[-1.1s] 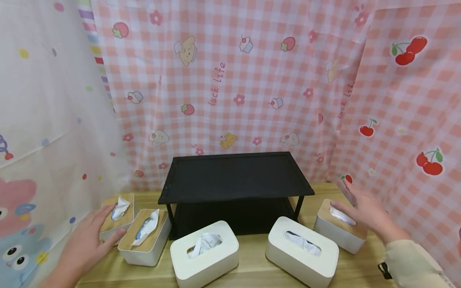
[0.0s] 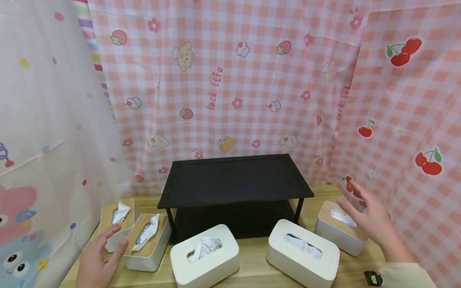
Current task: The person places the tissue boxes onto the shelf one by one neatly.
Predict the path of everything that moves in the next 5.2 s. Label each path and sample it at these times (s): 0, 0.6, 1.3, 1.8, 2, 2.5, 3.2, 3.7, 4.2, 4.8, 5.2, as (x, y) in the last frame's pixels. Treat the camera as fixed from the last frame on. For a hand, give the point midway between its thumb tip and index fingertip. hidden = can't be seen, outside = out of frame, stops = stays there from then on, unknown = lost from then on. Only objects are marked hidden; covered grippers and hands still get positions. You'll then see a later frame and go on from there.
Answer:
left hand: (129, 227) (131, 231) (136, 235) (138, 236) (139, 237) (138, 239) (145, 248) (154, 249) (160, 250) (167, 251) (172, 253)
right hand: (337, 187) (336, 191) (331, 194) (330, 198) (331, 200) (333, 206) (318, 215) (301, 223) (283, 233) (266, 241) (256, 245)

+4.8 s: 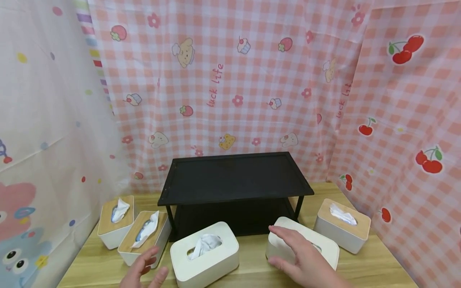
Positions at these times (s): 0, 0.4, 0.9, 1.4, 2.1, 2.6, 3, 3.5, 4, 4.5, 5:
left hand: (167, 248) (172, 250) (176, 254) (179, 257) (185, 263) (184, 265) stops
right hand: (266, 239) (256, 243) (250, 245) (249, 246) (244, 251) (239, 255) (237, 256) (235, 252) (234, 247) (234, 242) (233, 242)

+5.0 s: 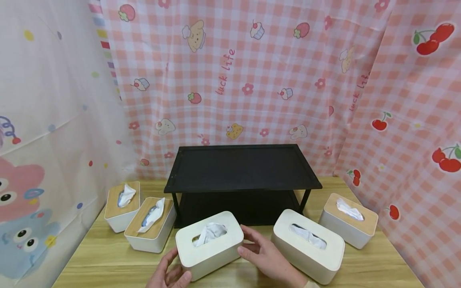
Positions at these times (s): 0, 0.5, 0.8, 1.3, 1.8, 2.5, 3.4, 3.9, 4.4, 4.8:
white tissue box with white lid: (210, 244) (210, 244) (210, 244) (210, 244) (211, 243) (212, 240) (214, 237) (213, 235) (211, 232) (210, 228)
left hand: (186, 251) (186, 251) (186, 250) (186, 248) (187, 247) (188, 239) (189, 234) (189, 231) (188, 226) (187, 222)

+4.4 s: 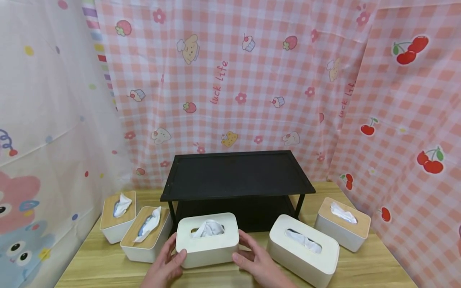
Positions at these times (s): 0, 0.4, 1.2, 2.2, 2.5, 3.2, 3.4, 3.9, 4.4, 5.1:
white tissue box with white lid: (207, 238) (207, 234) (204, 231) (204, 227) (205, 224) (204, 221) (205, 220) (204, 218) stops
left hand: (184, 234) (183, 230) (182, 225) (181, 226) (181, 225) (182, 224) (182, 222) (184, 221) (184, 221) (186, 217)
right hand: (234, 235) (233, 233) (230, 231) (230, 227) (230, 226) (229, 224) (229, 224) (229, 223) stops

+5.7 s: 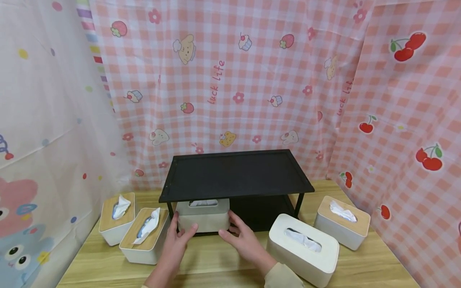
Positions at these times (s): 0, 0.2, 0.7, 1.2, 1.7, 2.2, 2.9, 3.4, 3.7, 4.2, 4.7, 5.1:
left hand: (186, 213) (186, 212) (184, 208) (182, 209) (184, 213) (193, 218) (222, 221) (241, 223) (246, 223) (254, 225) (258, 228) (263, 229)
right hand: (225, 216) (224, 216) (224, 215) (224, 215) (228, 221) (233, 223) (258, 210) (290, 202) (308, 207) (306, 218) (299, 223) (303, 224)

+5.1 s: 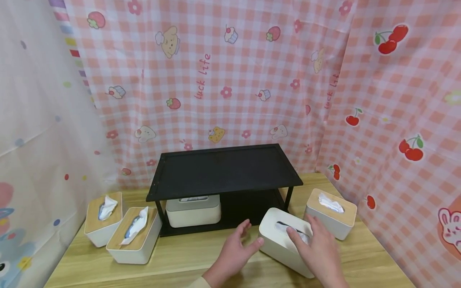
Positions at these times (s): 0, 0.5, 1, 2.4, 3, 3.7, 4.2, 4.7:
white tissue box with white lid: (292, 241) (289, 240) (273, 241) (255, 240) (251, 237) stops
left hand: (253, 224) (259, 226) (246, 230) (228, 242) stops
right hand: (292, 217) (287, 220) (274, 217) (280, 236) (279, 230) stops

